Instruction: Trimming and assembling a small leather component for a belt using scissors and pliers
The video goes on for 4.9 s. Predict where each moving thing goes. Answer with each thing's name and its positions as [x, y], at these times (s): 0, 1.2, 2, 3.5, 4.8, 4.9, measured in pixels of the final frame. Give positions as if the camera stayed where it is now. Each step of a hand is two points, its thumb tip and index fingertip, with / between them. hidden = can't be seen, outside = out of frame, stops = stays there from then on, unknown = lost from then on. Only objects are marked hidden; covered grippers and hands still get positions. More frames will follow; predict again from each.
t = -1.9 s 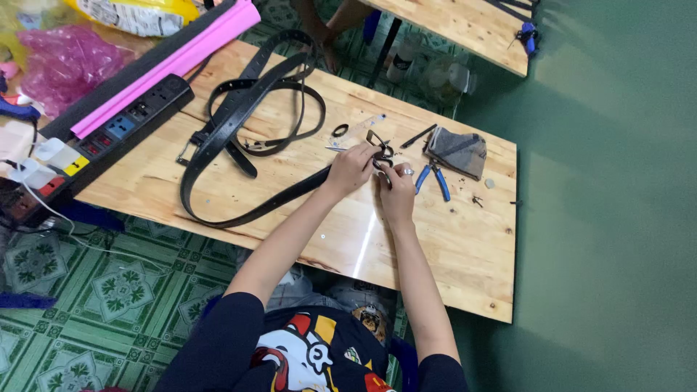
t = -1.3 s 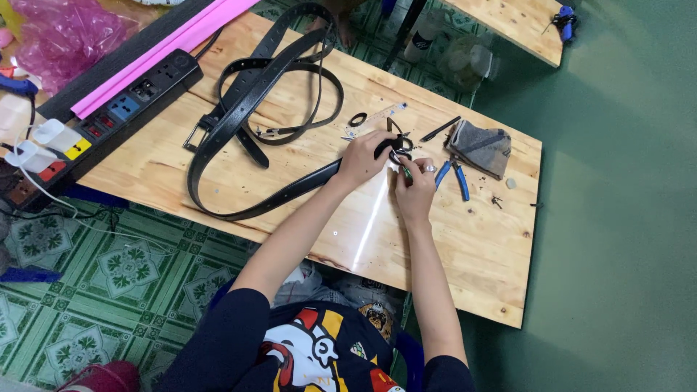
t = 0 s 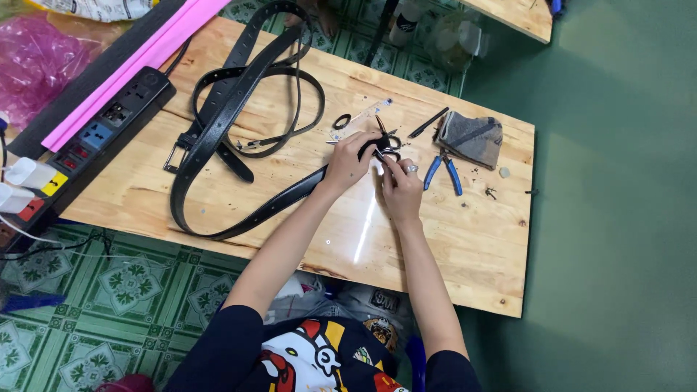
long black leather belt strap: [190, 169] [198, 164] [198, 167] [201, 157] stops
small green-handled screwdriver: [390, 174] [395, 171] [414, 174] [405, 182] stops
metal buckle with black leather tab: [383, 133] [380, 133] [378, 137] [407, 150] stops
left hand: [375, 143]/[383, 136] [379, 149]/[391, 138] [376, 151]/[379, 126] [395, 163]/[396, 151] stops
right hand: [387, 163]/[384, 159] [389, 161]/[386, 155] [409, 163]/[408, 161] [413, 157]/[417, 147] [414, 159]/[425, 146] [415, 158]/[429, 144]

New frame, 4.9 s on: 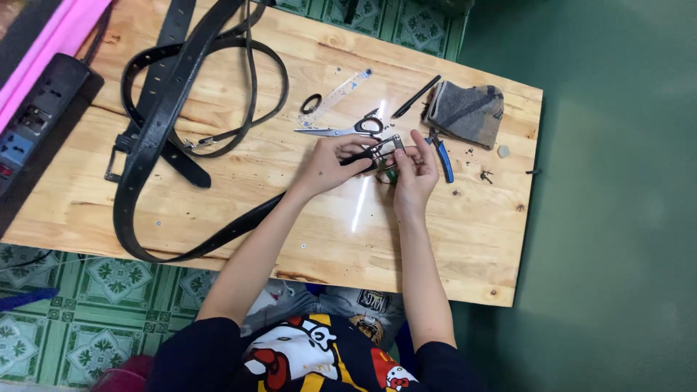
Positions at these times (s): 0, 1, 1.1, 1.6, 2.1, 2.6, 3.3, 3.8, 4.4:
small green-handled screwdriver: [391, 173] [393, 180] [392, 179] [395, 170] [376, 169] [375, 171] [373, 165] [379, 174] [376, 166]
metal buckle with black leather tab: [388, 147] [393, 151] [392, 150] [347, 120] [364, 129] [365, 128] [365, 129] [363, 120] [364, 120]
left hand: [368, 161]/[376, 140] [370, 183]/[376, 151] [368, 180]/[373, 151] [346, 142]/[336, 132] [349, 137]/[351, 142] [352, 139]/[352, 139] [357, 143]/[358, 133] [352, 134]/[353, 130] [354, 135]/[356, 131]
right hand: [398, 150]/[414, 132] [407, 150]/[410, 143] [407, 150]/[409, 143] [387, 159]/[383, 157] [368, 159]/[362, 152] [369, 159]/[364, 152] [377, 162]/[363, 158] [378, 168]/[367, 151] [379, 168]/[364, 152]

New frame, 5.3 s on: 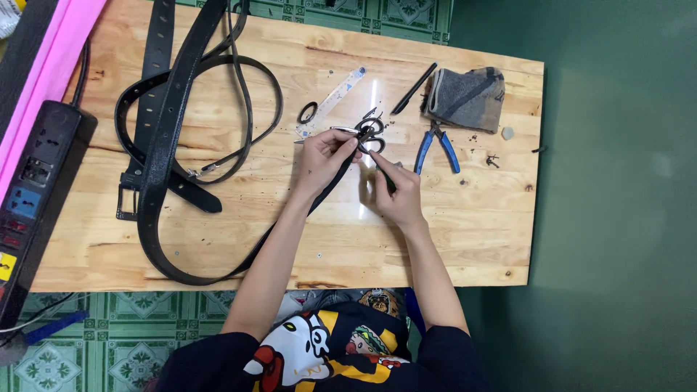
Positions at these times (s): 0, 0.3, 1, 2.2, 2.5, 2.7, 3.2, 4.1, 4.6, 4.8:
long black leather belt strap: [151, 200] [151, 198] [148, 201] [147, 207] [150, 212] [151, 215] [151, 224] [149, 220] stops
metal buckle with black leather tab: [366, 126] [367, 127] [365, 125] [366, 126] [370, 131] [369, 131] [370, 140] [367, 137] stops
left hand: [358, 143]/[360, 140] [358, 142]/[360, 139] [354, 139]/[356, 138] [355, 140]/[357, 140] [358, 142]/[361, 143] [354, 141]/[358, 143] [361, 162]/[358, 147] [362, 159]/[372, 147] [360, 158]/[365, 154] [357, 159]/[364, 156]
right hand: [381, 173]/[370, 155] [379, 168]/[371, 151] [391, 159]/[389, 146] [396, 163]/[393, 153] [392, 168]/[395, 159] [392, 171]/[405, 160] [388, 176]/[387, 171] [389, 177]/[398, 165] stops

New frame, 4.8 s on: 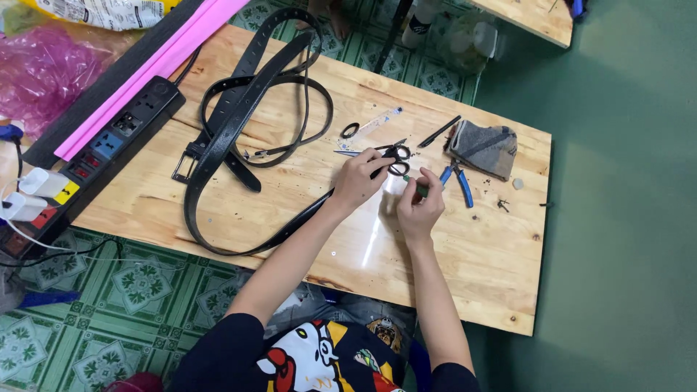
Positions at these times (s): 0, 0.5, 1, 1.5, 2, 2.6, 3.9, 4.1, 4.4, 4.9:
small green-handled screwdriver: [416, 185] [413, 184] [412, 184] [413, 184] [412, 187] [411, 186] [411, 186] [413, 187] [435, 180] [424, 179]
right hand: [415, 178]/[420, 169] [408, 180]/[418, 168] [409, 182]/[420, 168] [421, 181]/[418, 169] [413, 182]/[419, 168] [407, 183]/[408, 175] [404, 177]/[409, 169] [408, 177]/[411, 170] [430, 175]/[429, 171] [421, 175]/[423, 171]

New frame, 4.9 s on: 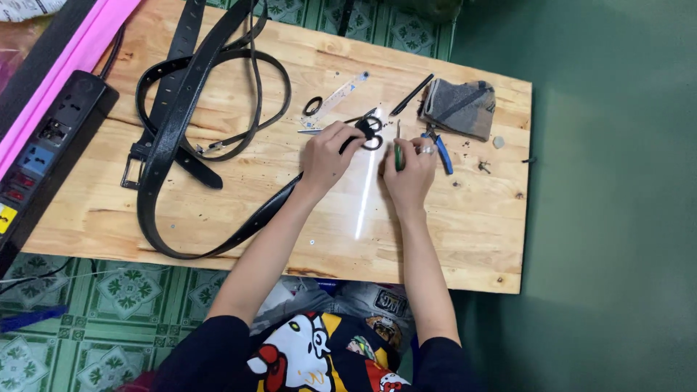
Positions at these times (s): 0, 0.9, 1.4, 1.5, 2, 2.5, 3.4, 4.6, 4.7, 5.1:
long black leather belt strap: [154, 180] [163, 172] [174, 162] [175, 160] [162, 167] [158, 167] [144, 174] [147, 169] [149, 169] [154, 165]
small green-handled screwdriver: [397, 151] [403, 138] [403, 138] [403, 138] [404, 146] [400, 145] [397, 131] stops
metal buckle with black leather tab: [366, 123] [370, 125] [372, 126] [372, 123] [369, 128] [370, 125] [365, 140] [370, 136] stops
left hand: [363, 138]/[362, 136] [369, 137]/[360, 138] [364, 127]/[365, 138] [364, 124]/[364, 138] [356, 150]/[358, 122] [360, 140]/[360, 120] [359, 145]/[362, 125] [364, 148]/[365, 140] stops
right hand: [393, 148]/[395, 144] [363, 145]/[364, 136] [369, 141]/[369, 138] [369, 139]/[368, 139] [395, 136]/[398, 141] [394, 147]/[392, 138] [378, 144]/[369, 145] [379, 147]/[376, 141] stops

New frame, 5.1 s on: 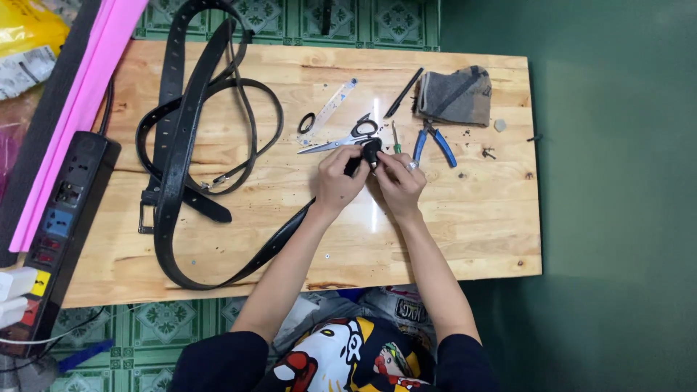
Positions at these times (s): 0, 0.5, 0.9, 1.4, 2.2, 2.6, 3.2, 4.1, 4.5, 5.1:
metal buckle with black leather tab: [371, 150] [380, 148] [382, 150] [413, 140] [397, 142] [386, 145] [382, 151] [380, 152] [377, 150] [371, 148]
left hand: [362, 156]/[363, 154] [358, 153]/[356, 144] [367, 161]/[368, 151] [353, 157]/[367, 151] [369, 153]/[368, 151] [370, 152]/[371, 145] [368, 156]/[371, 147] [373, 157]/[369, 141] stops
right hand: [381, 157]/[377, 154] [394, 153]/[391, 148] [397, 148]/[399, 139] [433, 140]/[435, 136] [409, 145]/[417, 135] [386, 155]/[401, 131] [382, 153]/[395, 141] [378, 153]/[391, 145] [376, 157]/[385, 142] [374, 160]/[371, 151]

